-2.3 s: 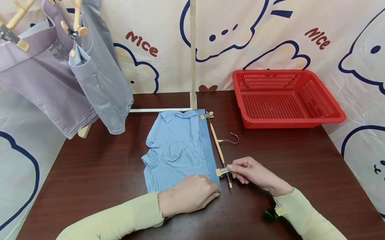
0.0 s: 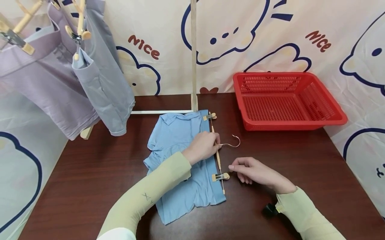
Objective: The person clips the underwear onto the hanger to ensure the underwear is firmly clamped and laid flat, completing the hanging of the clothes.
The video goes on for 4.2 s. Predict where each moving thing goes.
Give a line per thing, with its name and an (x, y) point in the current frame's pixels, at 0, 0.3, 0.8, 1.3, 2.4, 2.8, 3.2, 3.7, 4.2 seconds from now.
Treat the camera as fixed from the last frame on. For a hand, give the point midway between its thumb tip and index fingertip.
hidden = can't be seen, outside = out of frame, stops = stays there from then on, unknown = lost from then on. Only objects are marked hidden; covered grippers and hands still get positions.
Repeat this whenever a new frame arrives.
light blue boxer briefs: (183, 167) (186, 167) (178, 167) (172, 175) (164, 139) (163, 129) (162, 122) (159, 101) (158, 86)
wooden clip hanger: (217, 148) (215, 146) (200, 138) (182, 137) (152, 111) (149, 98) (146, 88) (144, 54) (141, 25)
left hand: (216, 145) (213, 141) (200, 131) (182, 130) (147, 102) (143, 91) (139, 80) (142, 43) (141, 7)
right hand: (227, 171) (228, 171) (225, 167) (220, 155) (199, 101) (193, 69) (189, 49) stops

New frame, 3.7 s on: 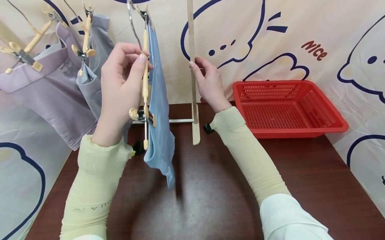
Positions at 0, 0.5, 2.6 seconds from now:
light blue boxer briefs: (159, 110) (158, 95) (166, 99)
wooden clip hanger: (146, 65) (143, 39) (151, 37)
left hand: (142, 56) (141, 24) unknown

